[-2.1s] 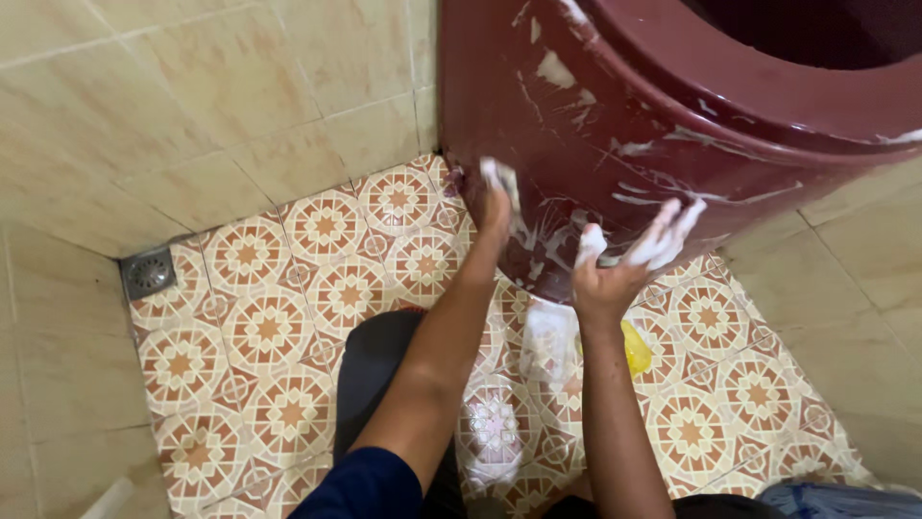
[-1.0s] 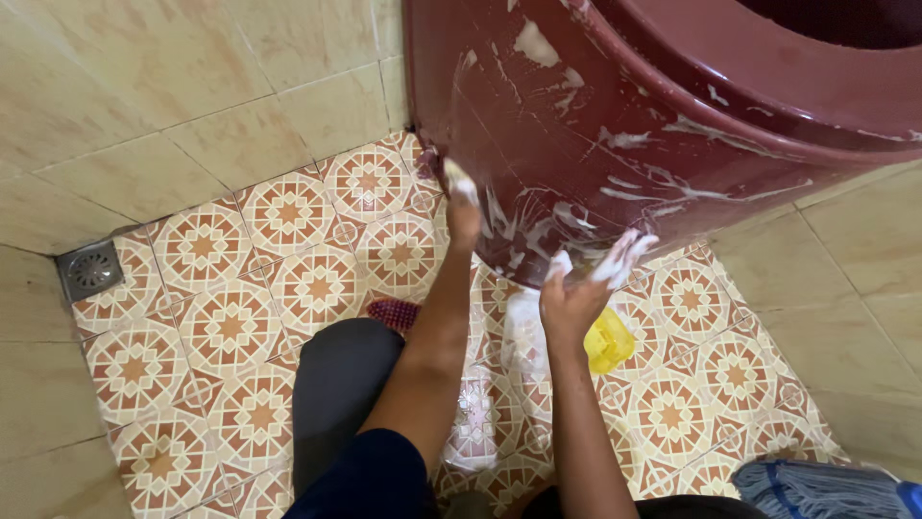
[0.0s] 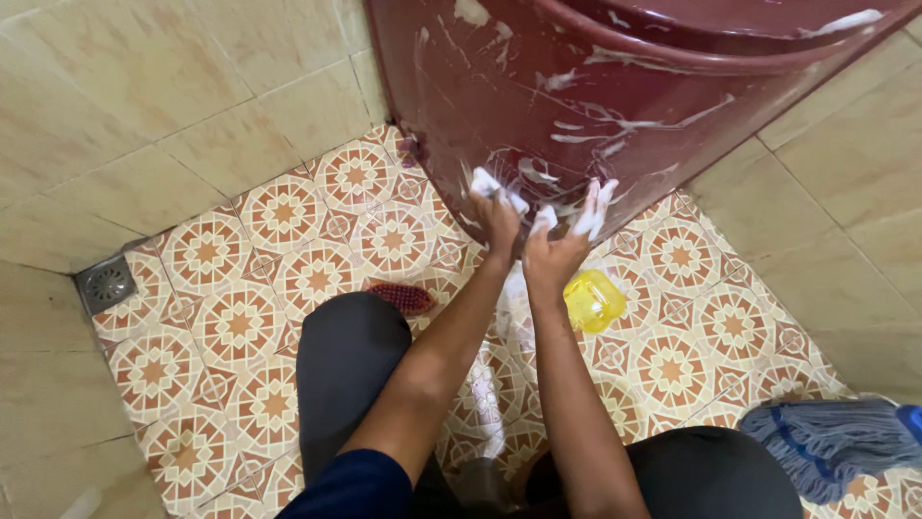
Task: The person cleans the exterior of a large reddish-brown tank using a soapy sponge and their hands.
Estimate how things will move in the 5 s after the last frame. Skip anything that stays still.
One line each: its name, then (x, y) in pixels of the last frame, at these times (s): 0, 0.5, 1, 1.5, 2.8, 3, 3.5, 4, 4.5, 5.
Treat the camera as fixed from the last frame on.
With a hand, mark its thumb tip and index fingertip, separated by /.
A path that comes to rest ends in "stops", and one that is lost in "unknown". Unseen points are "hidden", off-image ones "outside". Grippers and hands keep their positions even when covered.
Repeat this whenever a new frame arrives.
soapy yellow and green sponge: (497, 190) (557, 164) (611, 159) (703, 173) (648, 211) (658, 201) (617, 197) (590, 246) (543, 217) (574, 181)
left hand: (496, 191)/(491, 187) (563, 199)/(554, 168) (574, 231)/(580, 190) (583, 229)/(593, 186) (580, 226)/(553, 175) (580, 229)/(553, 179) (575, 228)/(548, 176) (576, 234)/(556, 176) (533, 219)/(530, 175) (550, 225)/(560, 196)
right hand: (543, 214)/(596, 183) (631, 214)/(622, 197) (610, 212)/(617, 190) (647, 193)/(696, 170) (654, 225)/(642, 216) (645, 221)/(655, 207) (623, 213)/(630, 203) (586, 251)/(603, 244) (541, 234)/(550, 231) (578, 210)/(582, 209)

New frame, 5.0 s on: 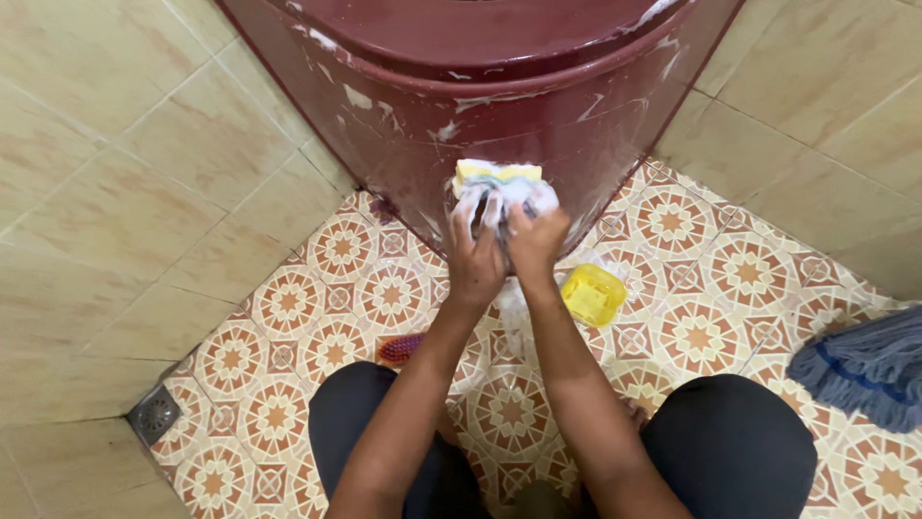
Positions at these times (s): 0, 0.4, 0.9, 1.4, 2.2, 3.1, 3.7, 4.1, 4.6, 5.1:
soapy yellow and green sponge: (498, 182) (503, 228) (550, 186) (573, 195) (540, 205) (584, 214) (506, 224) (502, 238) (513, 226) (492, 195)
left hand: (491, 229)/(487, 200) (501, 266)/(495, 235) (522, 248)/(524, 222) (528, 241)/(520, 205) (506, 227)/(457, 211) (503, 235)/(459, 216) (480, 248)/(467, 231) (464, 219)/(446, 213) (474, 212)/(437, 186) (468, 206)/(442, 188)
right hand: (513, 206)/(517, 204) (510, 237)/(517, 242) (542, 199)/(564, 187) (561, 213)/(585, 190) (535, 213)/(555, 200) (582, 222)/(594, 207) (509, 234)/(519, 223) (509, 250)/(516, 247) (521, 235)/(525, 226) (506, 213)/(503, 202)

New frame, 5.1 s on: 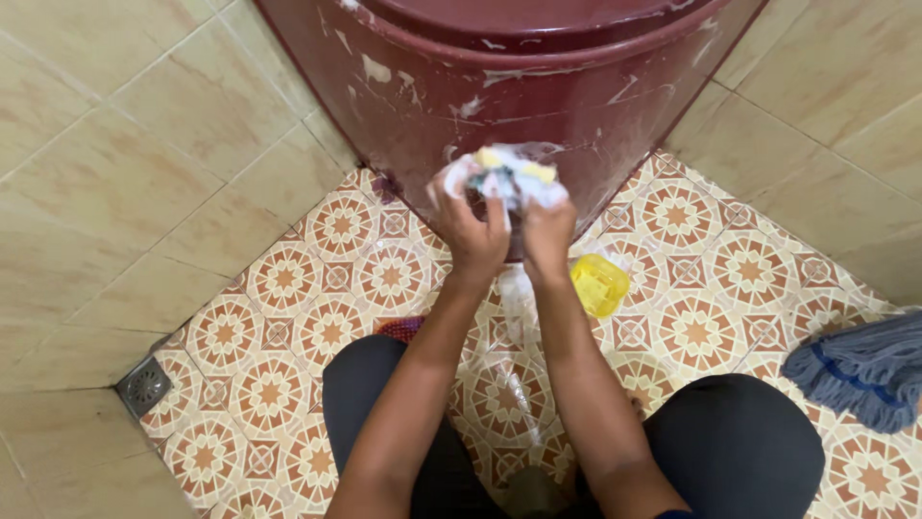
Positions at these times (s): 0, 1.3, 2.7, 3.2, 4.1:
soapy yellow and green sponge: (513, 173) (556, 225) (598, 137) (645, 121) (711, 56)
left hand: (490, 182)/(465, 161) (517, 219)/(539, 221) (563, 188)/(563, 162) (564, 208)/(542, 162) (539, 218)/(548, 187)
right hand: (524, 193)/(522, 181) (582, 199)/(568, 209) (574, 165)/(605, 136) (634, 137)/(654, 120) (731, 96)/(718, 63)

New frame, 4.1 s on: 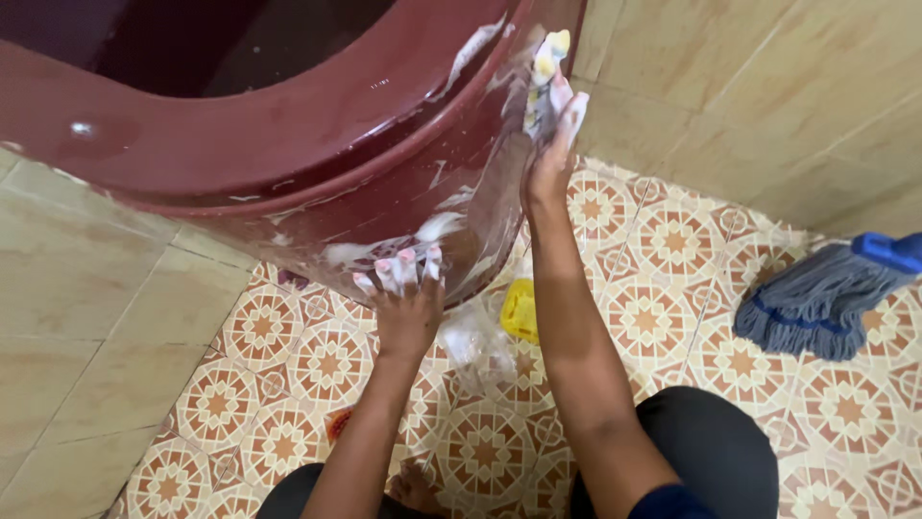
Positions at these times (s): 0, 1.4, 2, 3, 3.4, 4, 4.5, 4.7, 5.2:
soapy yellow and green sponge: (546, 79) (240, 195) (265, 249) (289, 250) (202, 198) (238, 229) (318, 273) (280, 254) (253, 243)
left hand: (439, 281)/(433, 253) (347, 238)/(303, 215) (264, 235)/(280, 238) (295, 244)/(309, 247) (250, 209)/(246, 204) (229, 245)/(260, 220) (293, 269)/(332, 266) (258, 257)/(284, 241) (253, 248)/(264, 237)
right hand: (577, 114)/(557, 82) (355, 271)/(328, 213) (349, 271)/(337, 227) (368, 244)/(356, 225) (363, 249)/(351, 231) (343, 277)/(335, 256) (346, 301)/(334, 274) (320, 316)/(309, 277) (335, 307)/(322, 271)

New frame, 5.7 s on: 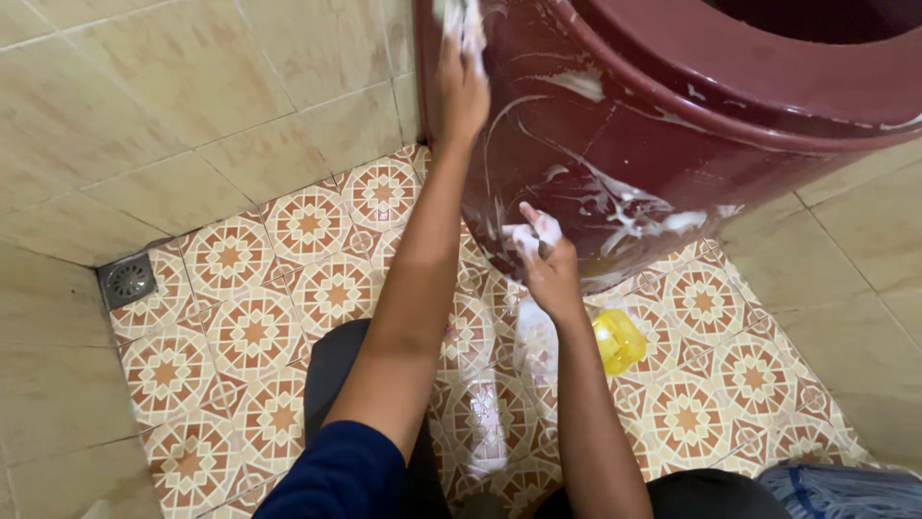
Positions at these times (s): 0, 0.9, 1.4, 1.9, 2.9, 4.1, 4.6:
soapy yellow and green sponge: (458, 14) (458, 157) (474, 130) (651, 166) (889, 151) (682, 253) (734, 221)
left hand: (468, 44)/(459, 23) (466, 162)/(472, 165) (481, 129)/(475, 137) (650, 204)/(663, 176) (660, 245)/(671, 186) (617, 270)/(576, 209) (604, 272)/(554, 213)
right hand: (519, 236)/(523, 208) (531, 234)/(534, 212) (563, 231)/(564, 202) (697, 233)/(705, 211) (878, 158)/(876, 138) (691, 244)/(676, 239) (685, 225)/(696, 220)

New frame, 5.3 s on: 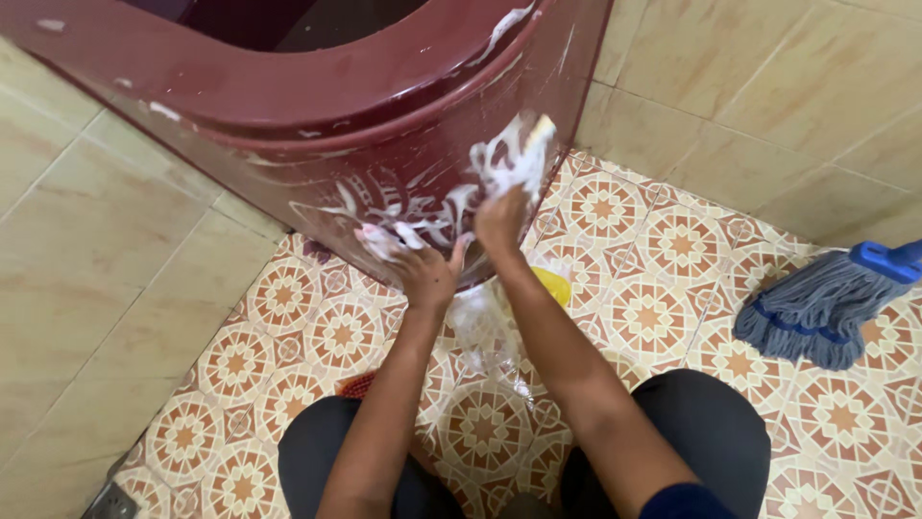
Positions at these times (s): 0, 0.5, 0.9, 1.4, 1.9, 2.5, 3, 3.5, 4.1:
soapy yellow and green sponge: (534, 151) (523, 134) (460, 210) (437, 221) (376, 248) (313, 198) (333, 207) (346, 221) (476, 182)
left hand: (466, 246)/(399, 224) (440, 255)/(399, 227) (414, 269)/(390, 237) (424, 255)/(416, 245) (380, 252)/(385, 246) (317, 219)/(300, 216) (344, 224)/(329, 217) (356, 235)/(329, 227) (450, 234)/(449, 214)
right hand: (495, 191)/(517, 176) (472, 176)/(496, 163) (423, 244)/(442, 214) (449, 239)/(455, 215) (368, 287)/(361, 259) (394, 272)/(388, 245) (403, 264)/(394, 247) (399, 251)/(395, 229) (446, 251)/(456, 208)

